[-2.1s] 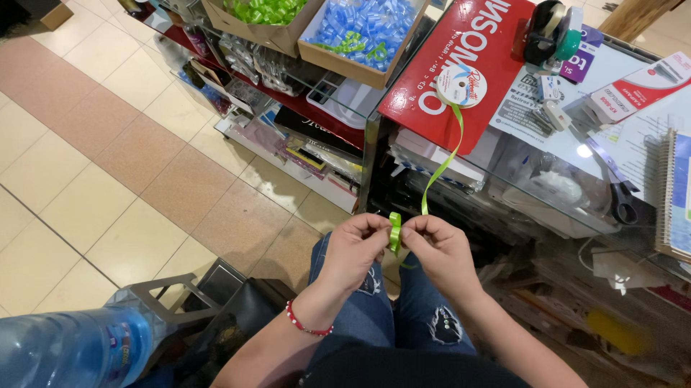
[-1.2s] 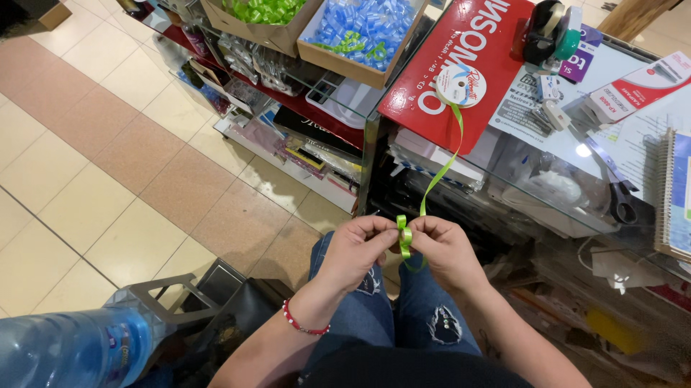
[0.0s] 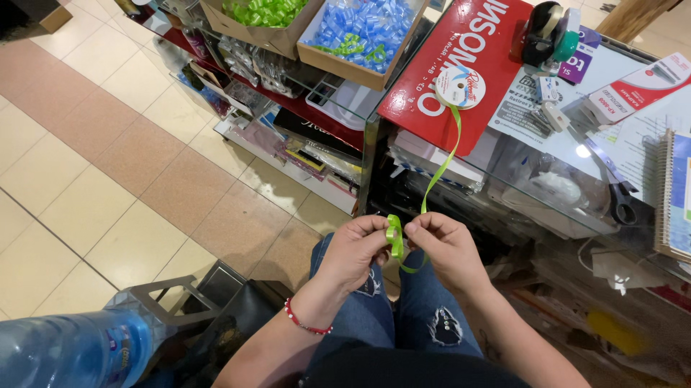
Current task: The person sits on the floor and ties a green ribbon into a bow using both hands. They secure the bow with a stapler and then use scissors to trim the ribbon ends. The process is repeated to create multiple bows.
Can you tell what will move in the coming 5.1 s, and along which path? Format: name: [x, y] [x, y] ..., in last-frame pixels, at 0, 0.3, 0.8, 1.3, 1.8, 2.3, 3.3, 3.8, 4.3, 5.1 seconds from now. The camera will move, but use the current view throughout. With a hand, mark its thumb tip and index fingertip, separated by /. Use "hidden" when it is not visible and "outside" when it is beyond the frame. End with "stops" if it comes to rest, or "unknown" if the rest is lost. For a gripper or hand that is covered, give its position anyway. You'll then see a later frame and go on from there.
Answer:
green ribbon bow: [394, 236] [396, 234] [399, 235] [405, 234] [389, 224] [265, 223] outside [198, 257] [361, 212] [371, 220]
white ribbon spool: [460, 87] [460, 87] [460, 87] [460, 87] [460, 87] [458, 84] [461, 102] [464, 94] stops
left hand: [400, 231]/[397, 230] [400, 229]/[397, 228] [397, 229]/[398, 227] [400, 231]/[399, 228] [387, 223]/[388, 217] [271, 221]/[276, 217] outside [167, 269]/[171, 241] [362, 204]/[363, 209] [378, 214]/[375, 220]
right hand: [406, 227]/[406, 233] [403, 227]/[404, 233] [401, 231]/[401, 235] [401, 232]/[401, 240] [408, 222]/[400, 223] [453, 126]/[461, 96] [448, 113]/[465, 94] [452, 119]/[460, 101] [381, 238]/[377, 238] [392, 220]/[392, 222]

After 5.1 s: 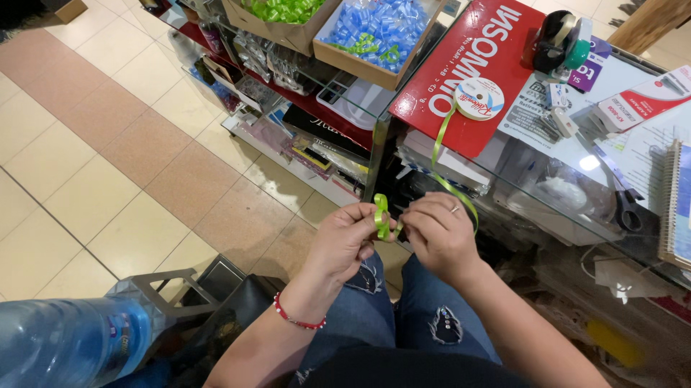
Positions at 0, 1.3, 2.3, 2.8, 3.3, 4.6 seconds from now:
green ribbon bow: [381, 217] [392, 224] [401, 222] [401, 223] [399, 220] [393, 225]
left hand: [389, 211]/[385, 217] [398, 221]/[395, 223] [399, 225]/[400, 218] [400, 226]/[398, 219] [398, 227]/[395, 218] [393, 233]/[393, 226]
right hand: [403, 217]/[402, 219] [409, 214]/[402, 209] [403, 225]/[408, 202] [400, 227]/[407, 203] [401, 229]/[406, 203] [410, 204]/[410, 188]

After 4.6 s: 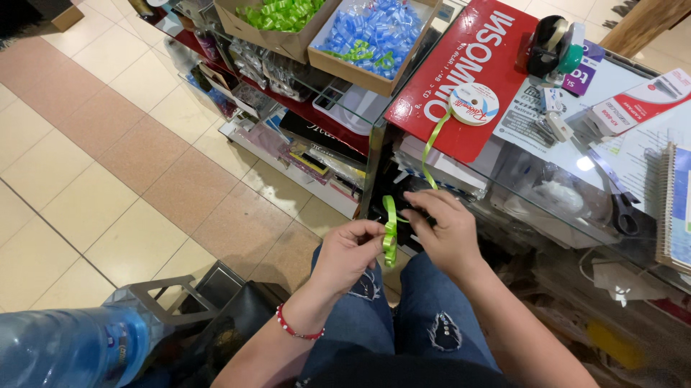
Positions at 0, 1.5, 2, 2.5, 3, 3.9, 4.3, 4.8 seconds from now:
green ribbon bow: [390, 231] [392, 226] [393, 228] [398, 229] [393, 227] [394, 228] [397, 228] [403, 228]
left hand: [390, 238]/[390, 231] [390, 227]/[393, 218] [397, 226]/[393, 221] [395, 230]/[394, 225] [392, 223]/[395, 222] [398, 226]/[395, 222] stops
right hand: [407, 209]/[406, 193] [401, 226]/[394, 218] [399, 225]/[397, 219] [402, 226]/[399, 224] [404, 224]/[400, 223] [401, 223]/[399, 227] [400, 225]/[399, 231] [398, 225]/[399, 232]

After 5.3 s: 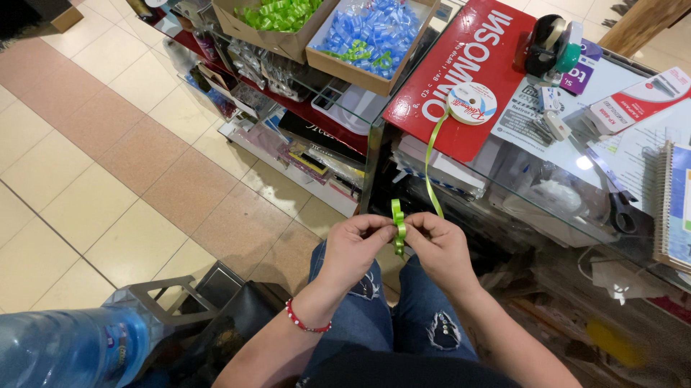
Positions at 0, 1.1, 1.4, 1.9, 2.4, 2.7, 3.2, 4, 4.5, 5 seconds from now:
green ribbon bow: [398, 226] [345, 210] [285, 228] [201, 256] [205, 263] [200, 285] [324, 231] [397, 223] [402, 224] [408, 227]
white ribbon spool: [472, 102] [472, 102] [472, 102] [456, 104] [467, 91] stops
left hand: [395, 226]/[395, 220] [346, 209]/[345, 209] [292, 222]/[296, 226] [196, 256]/[206, 249] [202, 263]/[214, 259] [202, 289]/[215, 280] [326, 229]/[333, 225] [399, 223]/[394, 219] [403, 226]/[400, 221] [404, 226]/[405, 221]
right hand: [402, 225]/[398, 229] [429, 195]/[427, 179] [453, 135]/[466, 112] [452, 130]/[459, 120] [454, 127]/[468, 108] [452, 125]/[467, 106] [465, 155]/[460, 142] [410, 226]/[406, 228] [410, 223]/[405, 229] [410, 225]/[404, 234]

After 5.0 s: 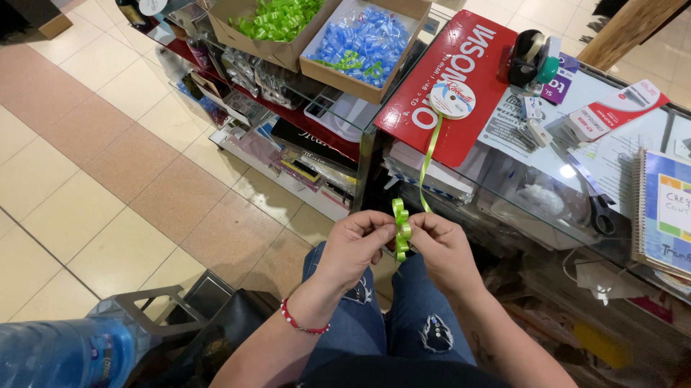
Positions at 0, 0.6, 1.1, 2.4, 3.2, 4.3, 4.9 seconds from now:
right hand: [402, 226]/[397, 236] [407, 229]/[401, 235] [407, 227]/[401, 233] [405, 225]/[399, 233] [401, 228]/[398, 231] [516, 168]/[518, 162] [520, 152]/[523, 144]

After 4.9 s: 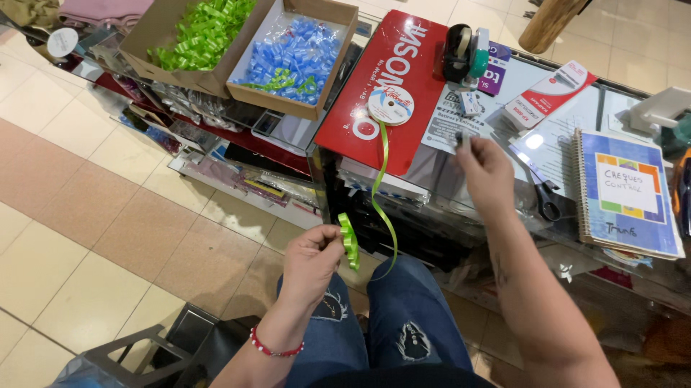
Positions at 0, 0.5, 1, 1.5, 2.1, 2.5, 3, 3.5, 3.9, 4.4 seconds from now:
green ribbon bow: [349, 240] [345, 242] [340, 252] [335, 258] [339, 258] [342, 256] [346, 251] [337, 244] [338, 235] [344, 233]
small white stapler: [465, 140] [389, 228] [368, 247] [359, 252] [362, 250] [364, 249] [367, 249] [384, 224] [473, 141] [469, 131]
left hand: [347, 239]/[347, 234] [342, 243]/[344, 237] [334, 253]/[337, 245] [329, 260]/[334, 252] [338, 259]/[339, 250] [339, 261]/[340, 244] [344, 251]/[349, 244] [343, 246]/[341, 239] [344, 238]/[346, 235] [349, 234]/[349, 237]
right hand: [460, 151]/[463, 142] [392, 236]/[386, 216] [366, 251]/[361, 235] [357, 257]/[355, 242] [357, 253]/[357, 245] [356, 252]/[355, 245] [356, 250]/[356, 241] [377, 235]/[379, 212] [468, 154]/[477, 131] [474, 147]/[491, 122]

